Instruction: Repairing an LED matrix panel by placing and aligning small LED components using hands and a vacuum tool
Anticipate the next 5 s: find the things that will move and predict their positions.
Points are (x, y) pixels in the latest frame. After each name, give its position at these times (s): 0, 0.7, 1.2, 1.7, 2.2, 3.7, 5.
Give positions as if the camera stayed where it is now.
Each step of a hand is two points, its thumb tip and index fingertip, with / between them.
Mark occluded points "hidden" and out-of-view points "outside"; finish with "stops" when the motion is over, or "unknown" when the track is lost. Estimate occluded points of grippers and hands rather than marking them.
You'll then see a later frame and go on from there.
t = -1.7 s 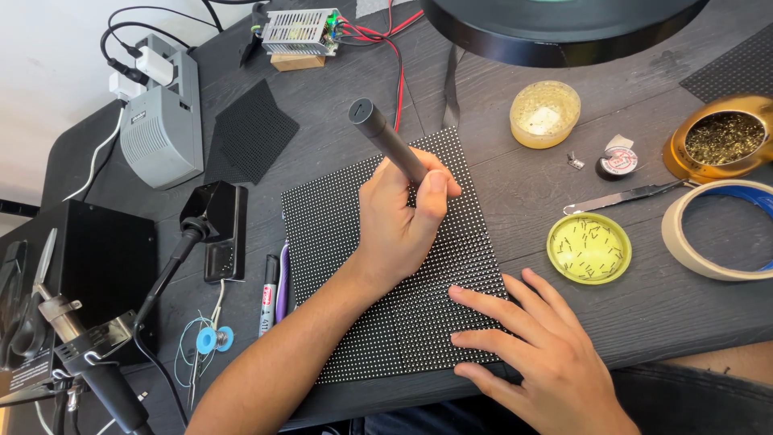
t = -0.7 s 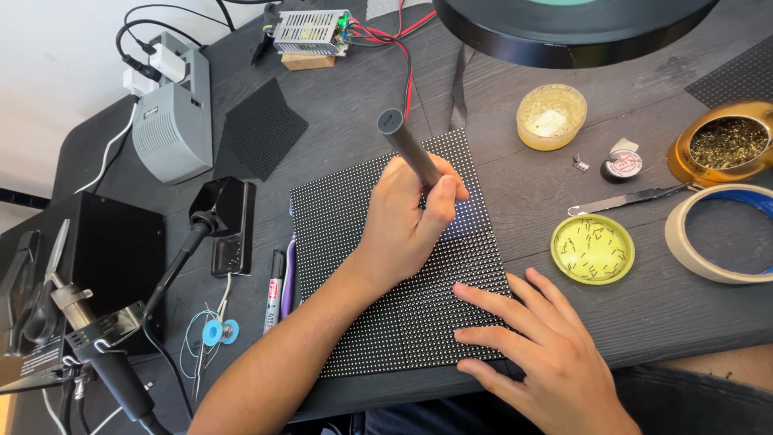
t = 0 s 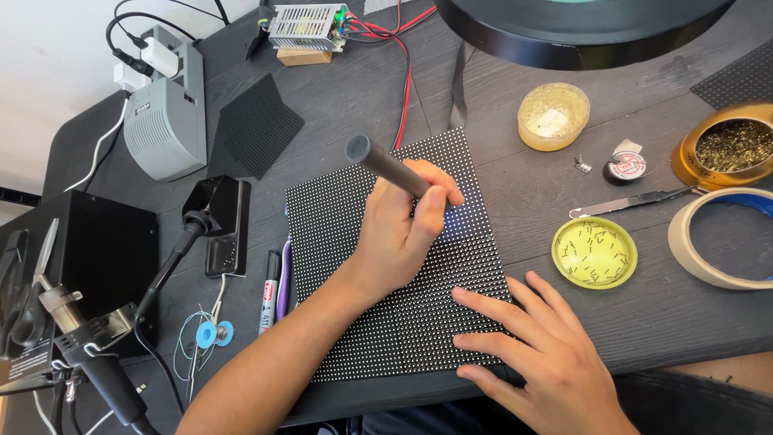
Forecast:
dark gray pen-shaped electric tool: (405, 178) (410, 181) (409, 179) (407, 182) (405, 181) (386, 160) (365, 187)
left hand: (438, 189)/(453, 197) (441, 192)/(458, 199) (439, 189)/(457, 196) (440, 190)/(457, 197) (438, 189)/(455, 196) (415, 183)/(427, 201) (397, 198)/(419, 207)

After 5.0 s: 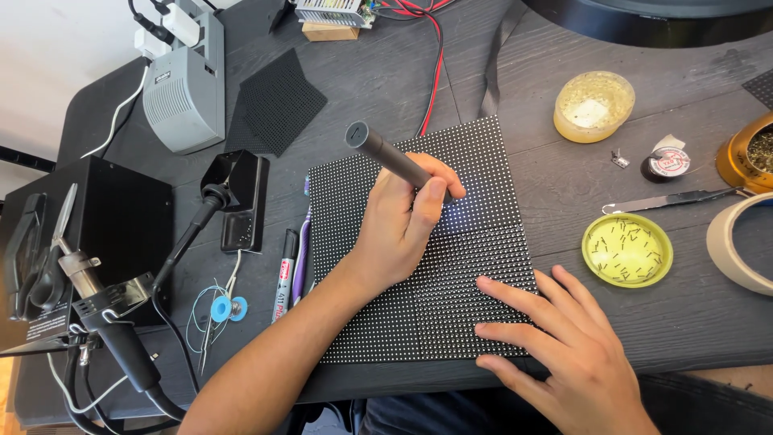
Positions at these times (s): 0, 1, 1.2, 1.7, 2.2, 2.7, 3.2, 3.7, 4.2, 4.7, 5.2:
dark gray pen-shaped electric tool: (403, 167) (409, 165) (409, 167) (407, 173) (399, 174) (372, 157) (369, 155) (370, 156) (384, 156) (369, 171) (368, 173)
left hand: (438, 180)/(456, 191) (443, 183)/(461, 188) (442, 183)/(460, 187) (439, 185)/(459, 192) (433, 184)/(456, 191) (405, 171)/(428, 187) (402, 171)/(421, 189) (402, 172)/(425, 191) (412, 176)/(430, 197) (402, 184)/(424, 197) (397, 189)/(419, 198)

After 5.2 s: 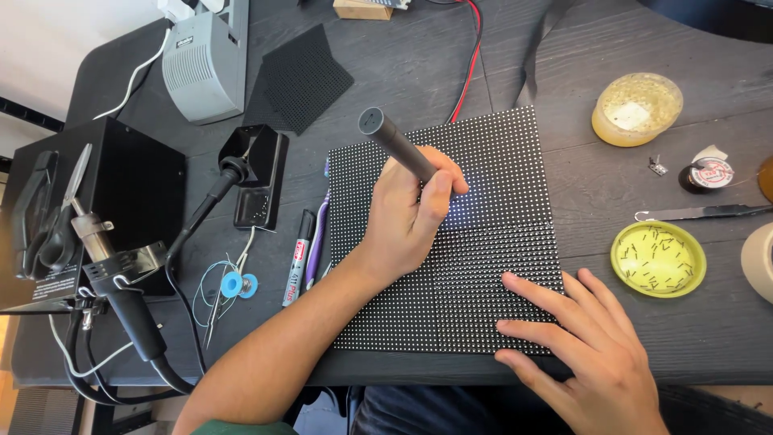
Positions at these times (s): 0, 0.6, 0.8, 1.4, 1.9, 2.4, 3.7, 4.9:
dark gray pen-shaped electric tool: (411, 157) (410, 158) (410, 160) (409, 163) (404, 159) (393, 156) (389, 140) (385, 155)
left hand: (443, 176)/(460, 188) (445, 175)/(462, 187) (444, 176)/(461, 187) (445, 176)/(462, 188) (439, 173)/(459, 187) (432, 173)/(453, 187) (418, 163)/(430, 184) (412, 176)/(433, 192)

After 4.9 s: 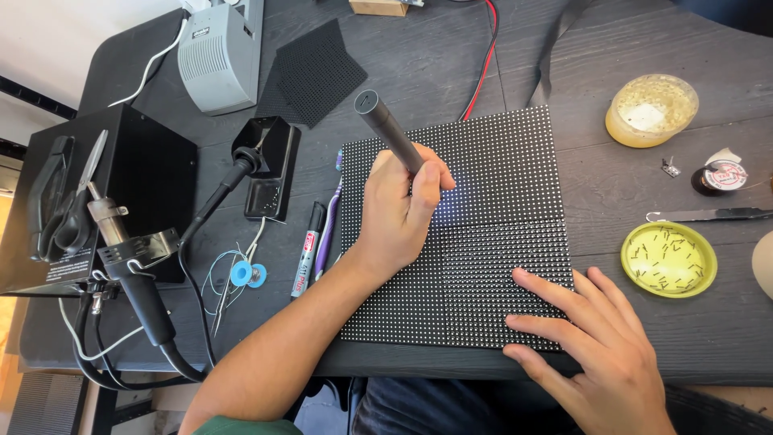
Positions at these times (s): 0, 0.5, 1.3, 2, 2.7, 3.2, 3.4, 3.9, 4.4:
dark gray pen-shaped electric tool: (402, 146) (403, 150) (401, 153) (395, 151) (365, 133) (368, 127) (371, 128) (381, 132) (379, 132)
left hand: (429, 167)/(447, 185) (431, 168)/(450, 185) (430, 169)/(449, 186) (428, 167)/(447, 186) (398, 145)/(434, 161) (401, 140)/(426, 148) (404, 139)/(432, 152) (412, 141)/(439, 156) (410, 142)/(437, 154)

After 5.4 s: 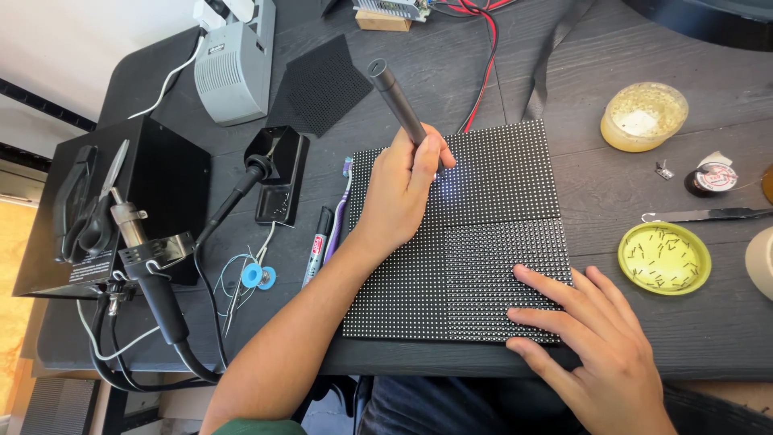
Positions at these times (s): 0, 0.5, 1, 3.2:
dark gray pen-shaped electric tool: (407, 118) (427, 95) (434, 99) (415, 105)
left hand: (429, 140)/(440, 159) (448, 123)/(453, 143) (451, 127)/(453, 151) (441, 131)/(441, 150)

